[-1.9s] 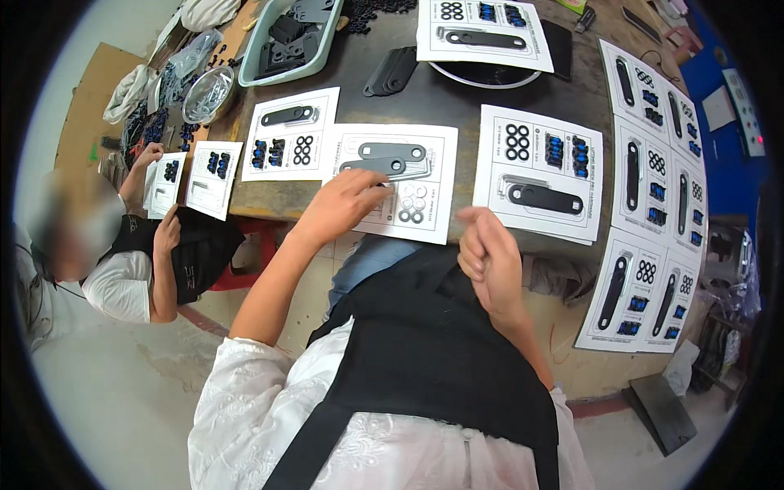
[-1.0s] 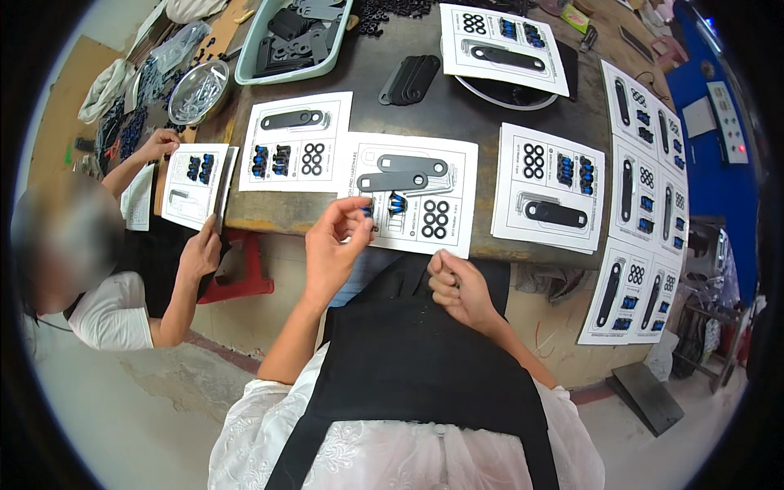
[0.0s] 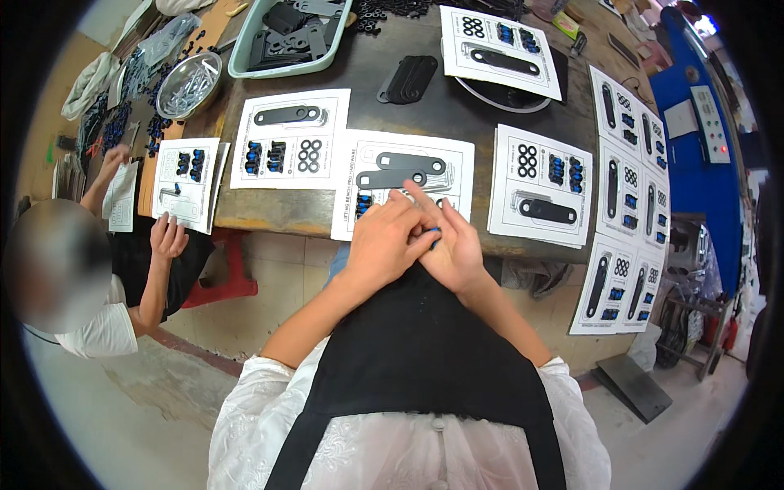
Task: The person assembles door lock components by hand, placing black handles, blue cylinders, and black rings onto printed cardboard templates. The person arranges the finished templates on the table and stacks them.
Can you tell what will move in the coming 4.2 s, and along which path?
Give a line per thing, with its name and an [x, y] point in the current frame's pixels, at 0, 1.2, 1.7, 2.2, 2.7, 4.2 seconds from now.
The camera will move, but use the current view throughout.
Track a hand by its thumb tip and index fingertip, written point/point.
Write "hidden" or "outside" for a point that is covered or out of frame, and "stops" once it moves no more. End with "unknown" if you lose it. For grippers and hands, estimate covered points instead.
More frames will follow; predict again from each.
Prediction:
blue and black bolt: [435, 230] [445, 237] [343, 233] [332, 231] [366, 230] [362, 224]
left hand: [430, 235]/[427, 223] [382, 225]/[373, 225] [346, 238]/[342, 226] [336, 236]/[330, 228] [367, 237]/[362, 228] [401, 270]/[410, 257]
right hand: [446, 198]/[405, 186] [447, 210]/[426, 205] [388, 247]/[379, 238] [377, 229]/[371, 224] [388, 221]/[384, 219] [458, 285]/[453, 267]

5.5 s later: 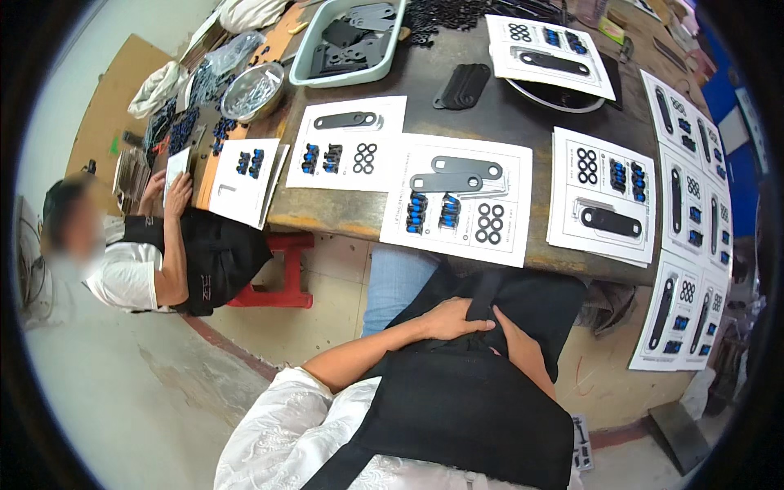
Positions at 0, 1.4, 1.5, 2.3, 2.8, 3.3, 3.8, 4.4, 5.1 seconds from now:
blue and black bolt: hidden hidden hidden hidden hidden [252, 295] [278, 291] [323, 283] hidden
left hand: [491, 325]/[480, 318] [185, 239]/[189, 227] [188, 244]/[191, 233] [261, 291]/[255, 281] [236, 291]/[244, 279] [243, 307]/[243, 286] [252, 312]/[255, 302] [313, 284]/[327, 276] [438, 346]/[464, 323]
right hand: [484, 344]/[495, 309] [487, 321]/[480, 304] [487, 320]/[479, 302] [493, 300]/[507, 308] [501, 292]/[509, 298] [499, 288]/[508, 299] [487, 308]/[486, 301] [485, 313]/[483, 303] [433, 332]/[431, 321]

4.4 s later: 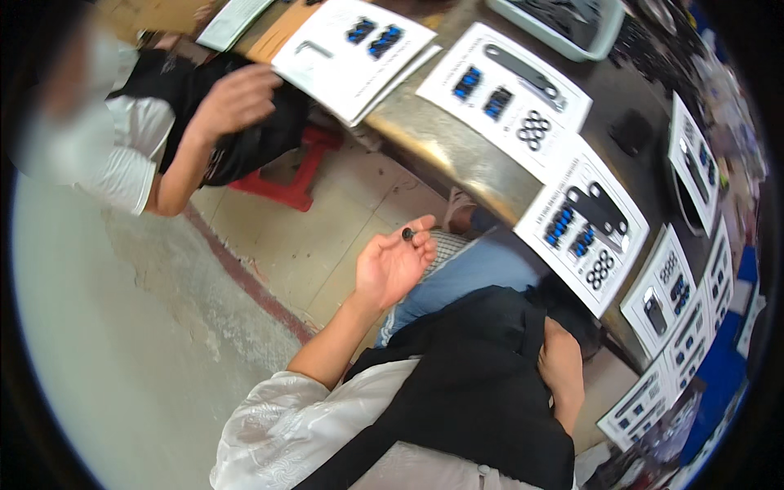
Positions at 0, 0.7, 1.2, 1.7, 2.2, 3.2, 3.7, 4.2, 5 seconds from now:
silver hex key: [606, 239] [606, 239] [606, 239] [606, 239] [600, 234] [588, 234] [593, 234] [598, 234] [604, 238]
blue and black bolt: [407, 233] hidden hidden [550, 246] hidden hidden hidden hidden hidden
left hand: [394, 228]/[416, 227] [553, 378]/[574, 362] [543, 264]/[588, 245] [552, 258]/[571, 255] [577, 210]/[587, 203] [568, 201]/[577, 185] [552, 194]/[560, 178] [560, 200]/[572, 177] [583, 200]/[592, 184]
right hand: [542, 333]/[541, 321] [544, 359]/[541, 344] [568, 308]/[566, 299] [573, 305]/[571, 298] [615, 246]/[617, 238] [609, 234]/[618, 235] [594, 227]/[601, 215] [611, 221]/[615, 212] [616, 241]/[623, 237]

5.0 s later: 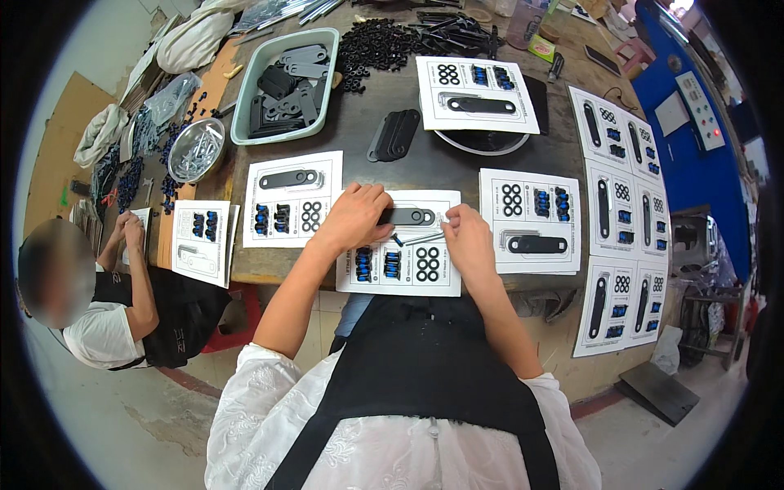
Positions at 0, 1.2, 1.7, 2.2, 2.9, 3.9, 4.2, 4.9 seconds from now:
left hand: [388, 225]/[387, 208] [388, 223]/[388, 205] [381, 248]/[389, 242] [381, 256]/[384, 248] [257, 237]/[249, 229] [249, 248]/[248, 237] [312, 268]/[314, 264] [341, 279]/[338, 271]
right hand: [446, 226]/[453, 217] [442, 218]/[449, 216] [419, 238]/[423, 235] [399, 246]/[402, 245] [353, 167]/[352, 159] [302, 257]/[292, 245] [377, 273]/[365, 267] [477, 285]/[474, 266]

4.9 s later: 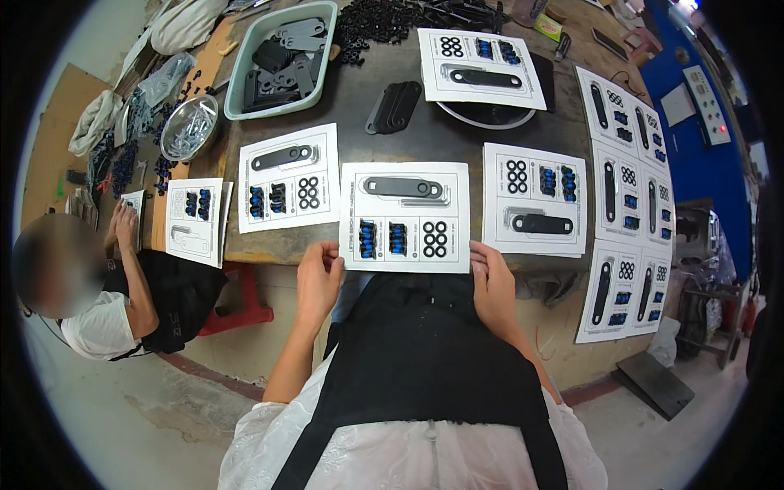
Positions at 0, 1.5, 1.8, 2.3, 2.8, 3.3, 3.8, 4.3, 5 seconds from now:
printed cardboard template: [480, 67] [458, 71] [420, 76] [361, 174] [388, 213] [399, 217] stops
left hand: [337, 257]/[334, 248] [421, 34]/[426, 34] [361, 50]/[366, 47] [301, 205]/[299, 192] [377, 264]/[367, 259] [402, 268]/[393, 259] [408, 268]/[409, 270] [249, 242]/[251, 238] [251, 235]/[241, 224]
right hand: [480, 264]/[476, 244] [493, 94]/[478, 102] [473, 87]/[463, 101] [405, 138]/[414, 148] [390, 155]/[396, 155] [395, 162]/[395, 157] [406, 159]/[403, 155] [346, 142]/[349, 126] [349, 135]/[346, 137]

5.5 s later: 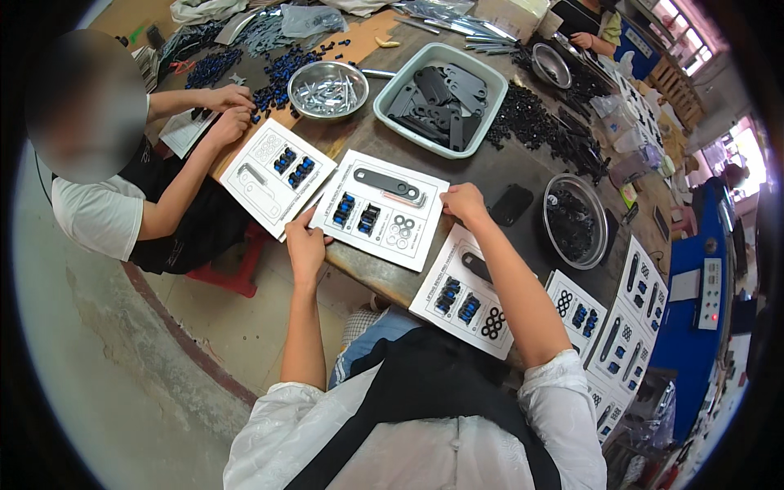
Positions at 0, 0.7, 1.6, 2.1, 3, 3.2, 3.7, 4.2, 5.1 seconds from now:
printed cardboard template: [380, 208] [399, 224] [491, 297] [491, 297] [513, 304] [520, 307] [571, 332] [586, 335] [587, 332]
left hand: [315, 228]/[316, 209] [330, 245]/[327, 221] [411, 313]/[414, 287] [410, 315]/[414, 288] [404, 300]/[406, 281] [408, 302]/[409, 281] [482, 329]/[485, 309] [515, 339]/[518, 322] [515, 350]/[516, 324]
right hand: [443, 197]/[445, 200] [468, 205]/[467, 207] [533, 291]/[535, 284] [532, 293]/[535, 285] [527, 294]/[531, 286] [532, 297]/[535, 287] [585, 324]/[588, 313] [599, 320]/[601, 311] [609, 330]/[611, 322]

